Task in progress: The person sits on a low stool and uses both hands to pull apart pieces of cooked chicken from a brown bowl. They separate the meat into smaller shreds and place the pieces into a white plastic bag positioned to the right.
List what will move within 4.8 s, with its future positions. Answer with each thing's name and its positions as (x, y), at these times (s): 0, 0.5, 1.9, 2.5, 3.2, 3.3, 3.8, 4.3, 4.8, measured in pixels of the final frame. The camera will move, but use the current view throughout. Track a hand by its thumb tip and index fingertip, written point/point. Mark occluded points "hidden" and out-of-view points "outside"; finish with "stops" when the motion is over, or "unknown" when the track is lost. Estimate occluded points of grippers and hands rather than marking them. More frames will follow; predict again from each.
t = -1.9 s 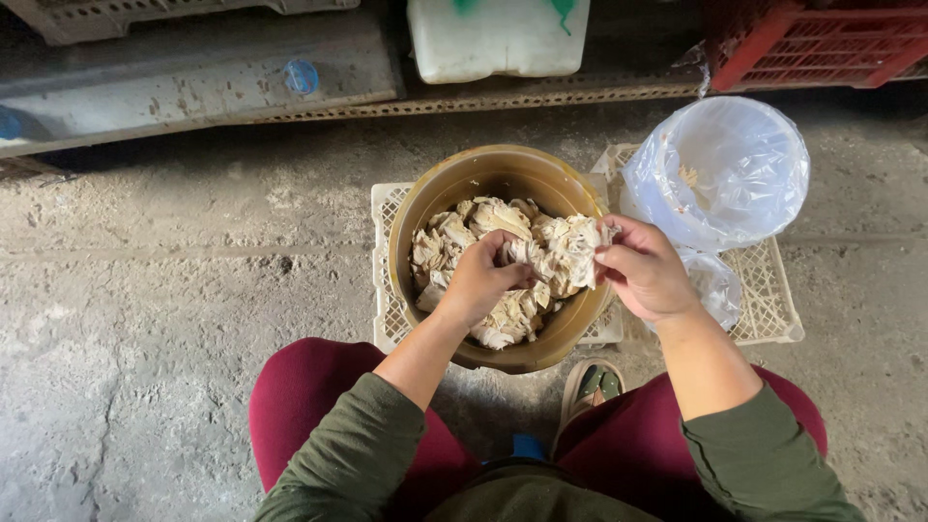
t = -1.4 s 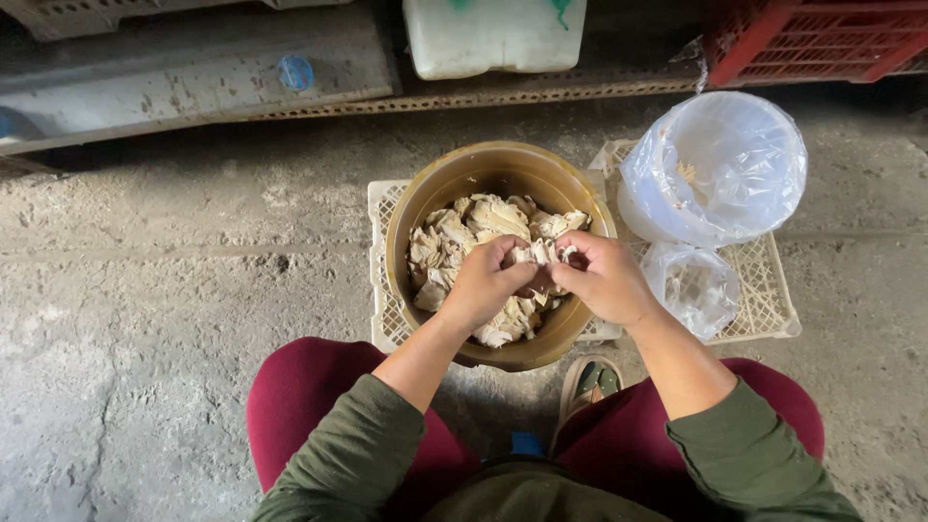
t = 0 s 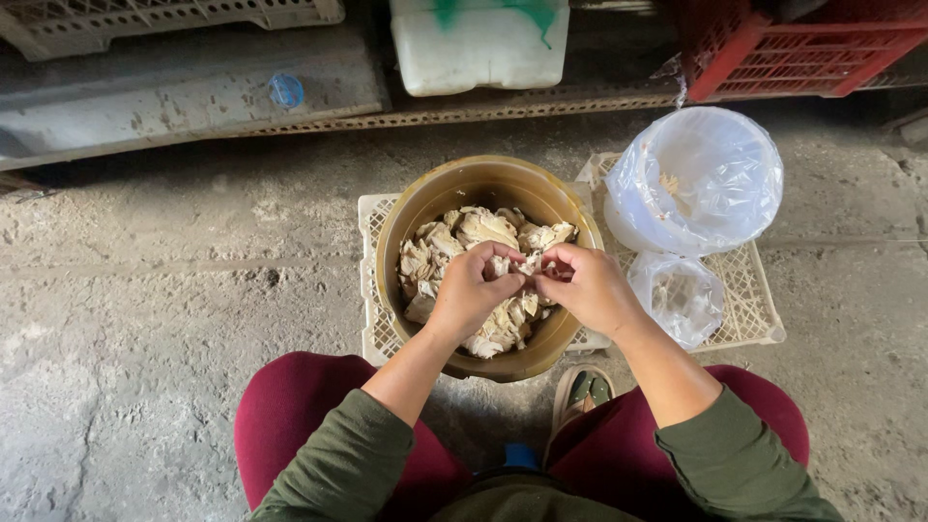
piece of cooked chicken: (528, 267) (528, 269) (531, 263) (548, 263) (541, 259) (541, 260) (554, 266) (540, 263) (546, 259)
right hand: (537, 282)/(539, 269) (537, 287)/(536, 276) (536, 279)/(539, 271) (549, 276)/(542, 261) (538, 274)/(538, 266) (538, 273)/(539, 262) (564, 266)/(557, 248) (535, 281)/(536, 267) (542, 274)/(544, 268)

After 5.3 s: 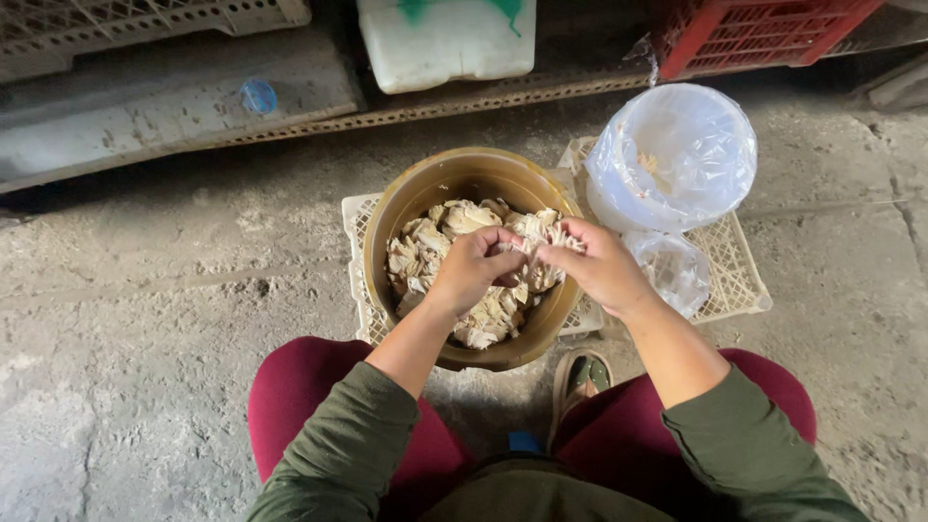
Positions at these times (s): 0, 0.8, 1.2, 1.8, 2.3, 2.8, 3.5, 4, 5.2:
piece of cooked chicken: (544, 241) (537, 246) (591, 201) hidden hidden hidden hidden hidden hidden
left hand: (521, 255)/(524, 248) (512, 253)/(521, 255) (480, 259)/(496, 240) (487, 262)/(491, 236) (482, 254)/(488, 237) (490, 253)/(490, 245) (491, 253)/(493, 253) (500, 254)/(506, 252) (504, 252)/(505, 251)
right hand: (539, 253)/(537, 242) (518, 268)/(520, 240) (577, 205)/(581, 195) (724, 138)/(722, 129) (493, 257)/(501, 244) (502, 262)/(503, 249) (516, 263)/(515, 258) (530, 238)/(530, 234) (518, 255)/(519, 244)

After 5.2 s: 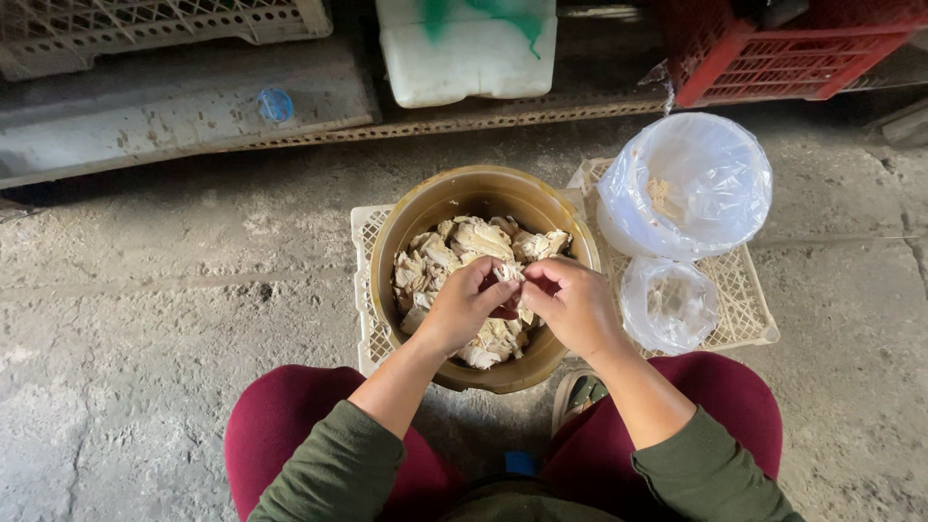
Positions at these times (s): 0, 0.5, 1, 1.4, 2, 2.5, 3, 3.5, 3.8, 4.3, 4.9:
piece of cooked chicken: (509, 273) (523, 276) (517, 274) (520, 284) (515, 279) (520, 280) (532, 275) (717, 188) hidden hidden hidden
piece of cooked chicken: hidden hidden hidden hidden hidden hidden hidden (490, 286) (487, 290) (500, 275) (506, 273)
left hand: (512, 282)/(513, 280) (512, 281)/(512, 276) (514, 284)/(511, 274) (519, 295)/(517, 282) (512, 283)/(514, 276) (510, 285)/(513, 276) (509, 280)/(512, 273) (496, 302)/(489, 270) (489, 298)/(487, 279) (502, 285)/(499, 267) (501, 284)/(502, 271)
right hand: (527, 286)/(528, 274) (543, 283)/(537, 280) (535, 288)/(530, 274) (534, 294)/(533, 286) (527, 292)/(522, 274) (532, 283)/(530, 268) (532, 285)/(534, 268) (762, 183)/(781, 157) (773, 182)/(778, 167) (516, 296)/(523, 262) (512, 289)/(516, 272)

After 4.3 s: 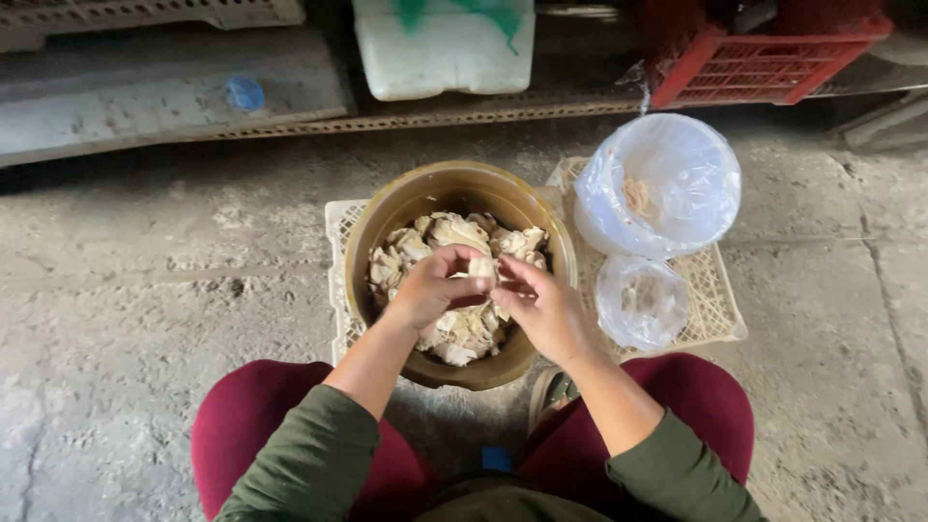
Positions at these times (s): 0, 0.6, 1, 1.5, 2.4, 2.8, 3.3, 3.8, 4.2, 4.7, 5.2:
piece of cooked chicken: (483, 270) (488, 267) (504, 257) (499, 264) (510, 262) (494, 268) (500, 271) (497, 266) (505, 277) (496, 270) (503, 272)
left hand: (484, 280)/(482, 262) (484, 278)/(485, 266) (474, 267)/(474, 255) (494, 275)/(493, 263) (489, 275)/(494, 265) (497, 280)/(497, 266) (495, 280)/(497, 272) (499, 274)/(499, 265) stops
right hand: (498, 291)/(506, 257) (495, 284)/(499, 267) (519, 262)/(517, 258) (509, 280)/(509, 264) (534, 266)/(529, 259) (513, 282)/(513, 269) (516, 286)/(520, 273) (521, 284)/(518, 270) (522, 284)/(532, 272) (513, 286)/(523, 273) (516, 285)/(515, 270)

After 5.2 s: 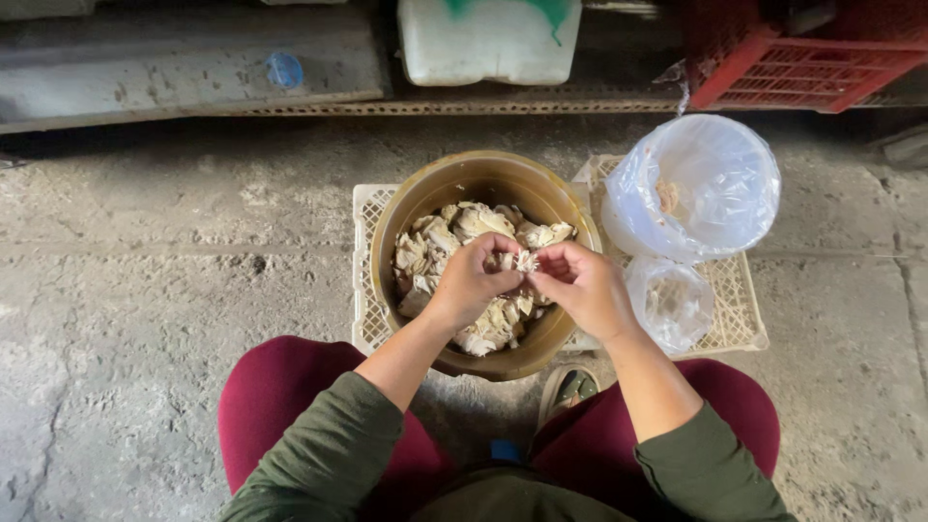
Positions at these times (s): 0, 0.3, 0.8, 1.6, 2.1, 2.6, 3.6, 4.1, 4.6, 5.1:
piece of cooked chicken: (523, 262) (525, 265) (523, 261) (524, 264) (534, 263) (526, 264) (549, 261) (542, 266) (532, 263) (546, 266)
right hand: (536, 276)/(535, 261) (541, 269)/(541, 259) (536, 272)/(533, 262) (528, 278)/(530, 263) (545, 266)/(546, 253) (530, 280)/(529, 269) (554, 262)/(556, 257) (548, 258)/(545, 260) (532, 279)/(531, 270) (556, 266)/(555, 257)

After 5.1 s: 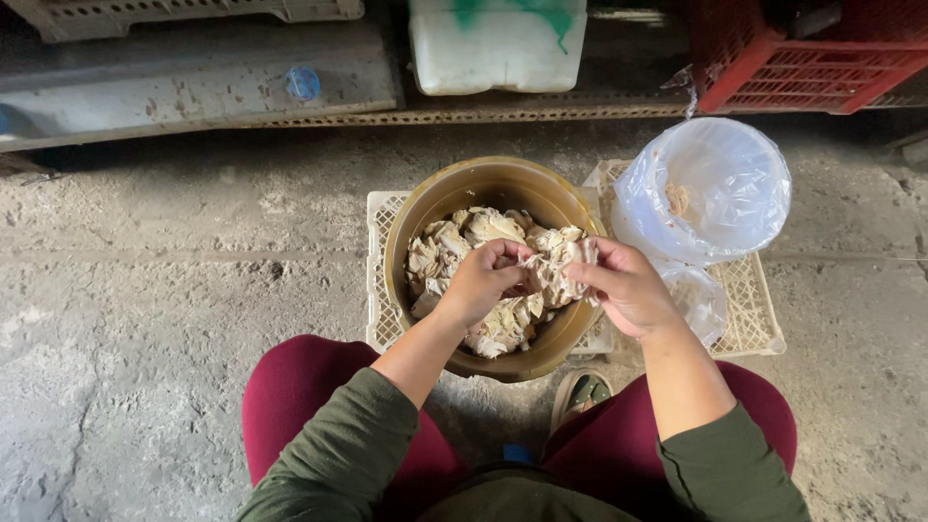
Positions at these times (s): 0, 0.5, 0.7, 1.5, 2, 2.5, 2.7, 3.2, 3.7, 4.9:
piece of cooked chicken: (560, 267) (557, 267) (561, 266) (555, 262) (553, 259) (558, 267) (569, 266) (553, 262) (562, 265) (704, 194)
left hand: (524, 270)/(531, 255) (538, 272)/(540, 267) (532, 265)/(534, 262) (535, 275)/(533, 261) (540, 275)/(536, 259) (538, 276)/(536, 275) (531, 272)/(531, 273) (531, 273)/(531, 264) stops
right hand: (569, 266)/(569, 258) (553, 282)/(551, 272) (567, 268)/(570, 261) (559, 275)/(563, 272) (551, 277)/(546, 272) (556, 280)/(555, 275) (572, 263)/(566, 254) (557, 269)/(552, 262) (554, 267)/(552, 257) (766, 181)/(776, 157)

